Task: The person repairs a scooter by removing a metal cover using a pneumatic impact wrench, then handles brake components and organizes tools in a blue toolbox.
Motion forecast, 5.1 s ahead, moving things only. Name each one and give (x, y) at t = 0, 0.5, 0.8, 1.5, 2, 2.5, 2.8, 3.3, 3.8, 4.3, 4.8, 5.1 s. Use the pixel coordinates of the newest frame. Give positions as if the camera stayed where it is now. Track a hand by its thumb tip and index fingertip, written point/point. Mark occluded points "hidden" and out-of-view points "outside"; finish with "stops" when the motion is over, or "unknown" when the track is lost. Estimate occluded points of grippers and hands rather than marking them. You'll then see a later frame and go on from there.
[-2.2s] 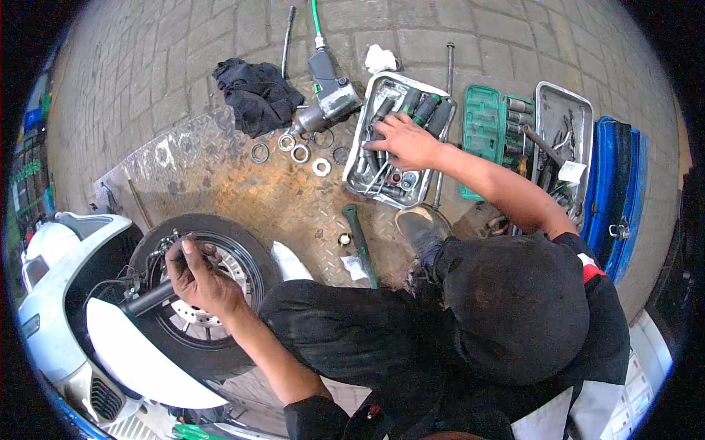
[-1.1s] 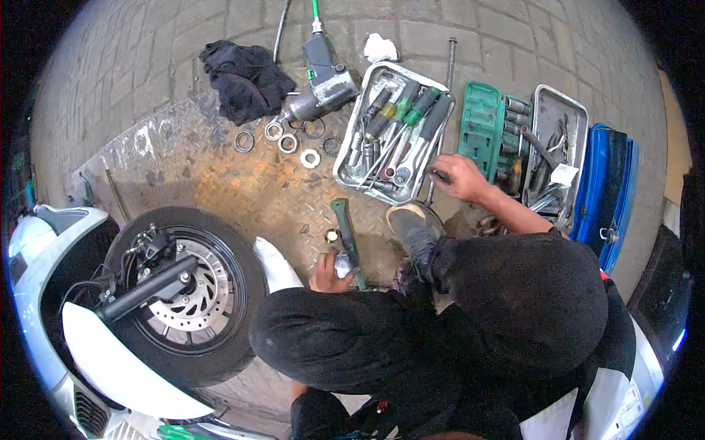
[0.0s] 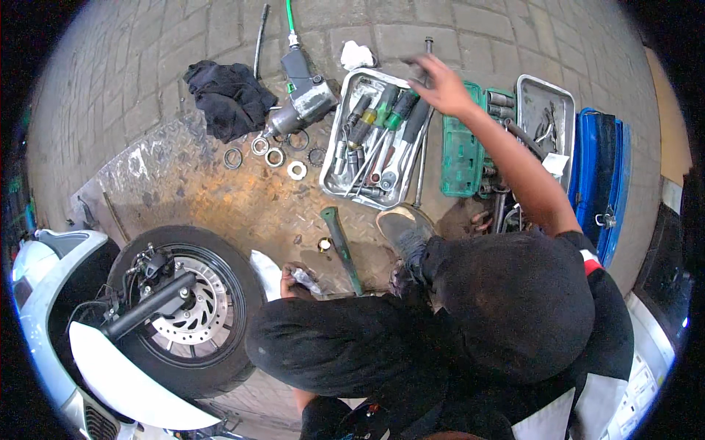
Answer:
crumpled white cloth: (357, 55) (376, 43) (393, 92) (396, 82) (359, 102) stops
small clear plastic parts bag: (306, 282) (235, 302) (219, 250) hidden hidden (314, 94) (229, 214) (269, 246) (292, 264) hidden hidden hidden
white plastic fork cover: (267, 275) (267, 275) (267, 275) (267, 275) (267, 275) (267, 275) (267, 275) (272, 272) (283, 264) stops
left hand: (290, 273)/(297, 268) (214, 283)/(224, 288) (205, 219)/(208, 227) (366, 120)/(342, 119) (351, 102)/(328, 101) (328, 104)/(307, 93) (231, 211)/(230, 217) (285, 270)/(254, 262) (299, 269)/(278, 255) unknown
right hand: (411, 82)/(409, 59) (389, 54)/(388, 42) (408, 113)/(407, 99) (409, 99)/(412, 85) (363, 159)/(355, 143) (428, 136)/(429, 128) (425, 167)/(424, 161) (393, 192)/(373, 174) (384, 197)/(377, 189) (408, 194)/(398, 181) (395, 147)/(386, 132) (407, 123)/(400, 103)

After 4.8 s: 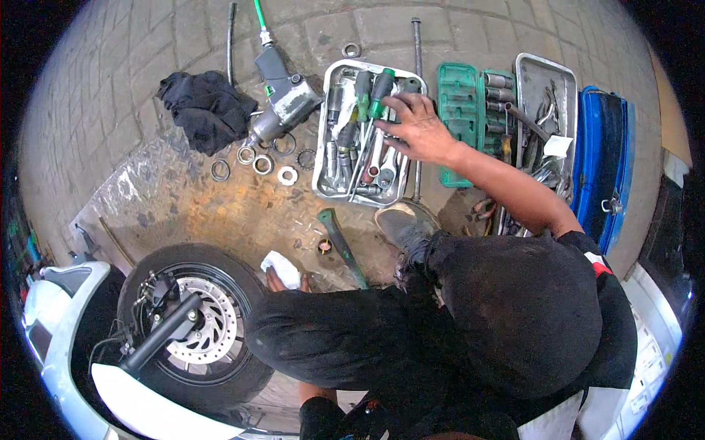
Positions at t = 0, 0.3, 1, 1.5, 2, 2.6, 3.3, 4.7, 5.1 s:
metal tray of hand tools: (368, 134) (368, 134) (368, 134) (369, 137) (384, 142) (435, 121) hidden outside (483, 409)
white plastic fork cover: (282, 271) (284, 269) (287, 273) (330, 317) stops
left hand: (305, 278)/(269, 268) (304, 279)/(269, 272) (350, 331)/(322, 319) (362, 340)/(342, 327) (381, 356)/(367, 343) (391, 430)/(381, 434) unknown
right hand: (392, 140)/(381, 125) (402, 113)/(393, 93) (407, 151)/(416, 124) (403, 153)/(396, 145) (425, 151)/(421, 145) (516, 164)/(508, 142) unknown

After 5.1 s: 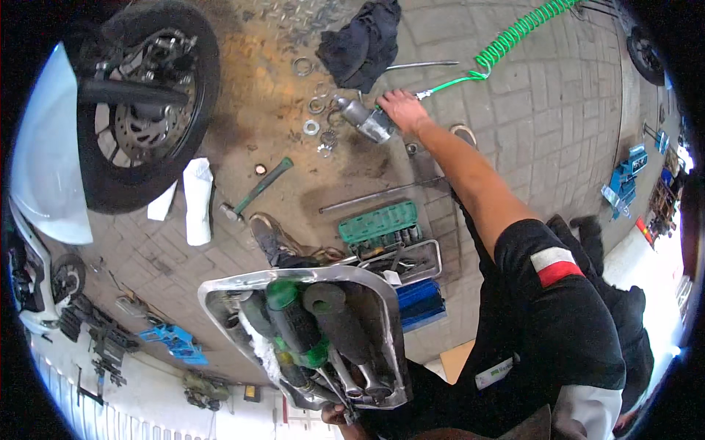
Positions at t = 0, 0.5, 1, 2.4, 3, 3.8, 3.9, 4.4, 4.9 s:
metal tray of hand tools: (308, 335) (325, 354) (175, 433) hidden hidden hidden hidden hidden hidden
pneumatic impact wrench: (369, 121) (413, 202) hidden hidden hidden hidden hidden hidden hidden
small clear plastic parts bag: (350, 415) outside outside hidden hidden hidden hidden hidden hidden
left hand: (331, 401)/(325, 388) (345, 420)/(341, 403) outside/(221, 435) unknown
right hand: (394, 114)/(378, 101) (452, 190)/(455, 180) outside unknown

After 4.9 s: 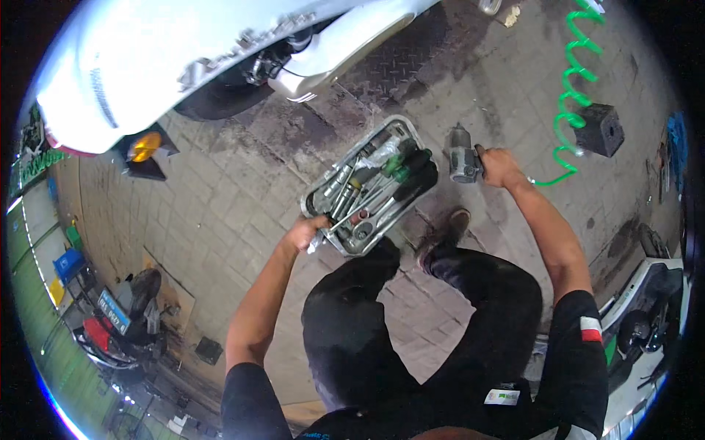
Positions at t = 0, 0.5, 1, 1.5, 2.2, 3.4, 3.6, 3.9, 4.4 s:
metal tray of hand tools: (370, 185) (388, 167) (390, 176) stops
pneumatic impact wrench: (463, 158) (470, 166) (466, 166) (468, 163) (462, 167) (435, 198) (430, 187) (439, 185) (424, 185)
small clear plastic parts bag: (316, 242) (340, 198) hidden hidden hidden (346, 208) stops
slim steel socket bit: hidden hidden hidden hidden (348, 163) (358, 152) (351, 154) (361, 148) hidden
left hand: (337, 224)/(340, 227) (346, 177)/(349, 183) (336, 176)/(331, 174) (357, 200)/(362, 185) (348, 169)/(348, 157) (366, 153)/(348, 139) (359, 149)/(344, 141) (366, 141)/(366, 143) (362, 130)/(356, 123)
right hand: (500, 173)/(493, 153) (494, 161)/(485, 149) (489, 155)/(483, 147) (489, 149)/(483, 143) (483, 170)/(476, 150) (431, 206)/(423, 182) (432, 201)/(422, 173) (449, 195)/(426, 175) (421, 196)/(417, 159)

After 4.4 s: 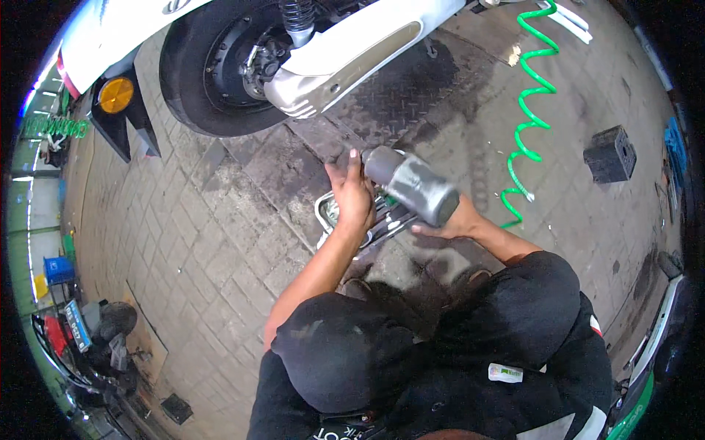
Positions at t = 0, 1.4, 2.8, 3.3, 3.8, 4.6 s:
pneumatic impact wrench: (413, 187) (371, 129) (451, 213) (463, 200) (499, 154) (499, 154)
white and silver swingarm cover: (358, 59) (358, 59) (358, 59) (363, 54) (365, 51) (372, 48)
slim steel socket bit: hidden (344, 95) hidden (434, 170) hidden hidden
left hand: (345, 152)/(340, 148) (349, 98)/(360, 101) (324, 106)/(334, 97) (329, 107)/(335, 101) (337, 110)/(344, 108) (273, 105)/(277, 105)
right hand: (414, 226)/(407, 183) (390, 188)/(387, 173) (465, 225)/(463, 204) (488, 203)/(477, 187) (383, 31)/(402, 45) (368, 26)/(402, 46)

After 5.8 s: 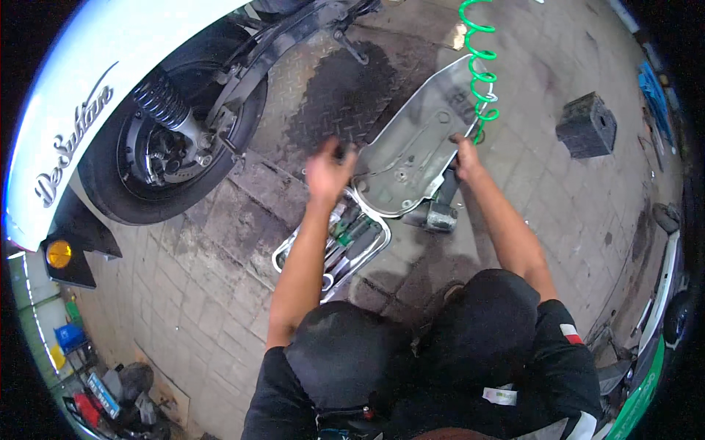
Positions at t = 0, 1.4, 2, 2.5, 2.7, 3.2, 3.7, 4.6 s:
pneumatic impact wrench: (439, 211) (415, 252) (353, 367) (329, 392) (342, 381) (299, 394) (252, 429) (239, 331)
white and silver swingarm cover: (422, 137) (409, 175) stops
slim steel socket bit: hidden hidden (368, 263) (264, 274) hidden hidden hidden hidden
deep steel socket: hidden hidden hidden hidden hidden (292, 276) (295, 267) (220, 197)
left hand: (355, 153)/(344, 149) (338, 247)/(339, 247) (366, 248)/(386, 257) (268, 268)/(267, 266) (309, 263)/(299, 252) (297, 275)/(289, 260) (293, 277)/(287, 260) (225, 212)/(245, 211)
right hand: (455, 133)/(450, 135) (464, 215)/(441, 204) (444, 284)/(426, 278) (423, 297)/(399, 292) (427, 299)/(403, 295) (410, 309)/(382, 279) (412, 309)/(377, 282) (329, 257)/(326, 233)

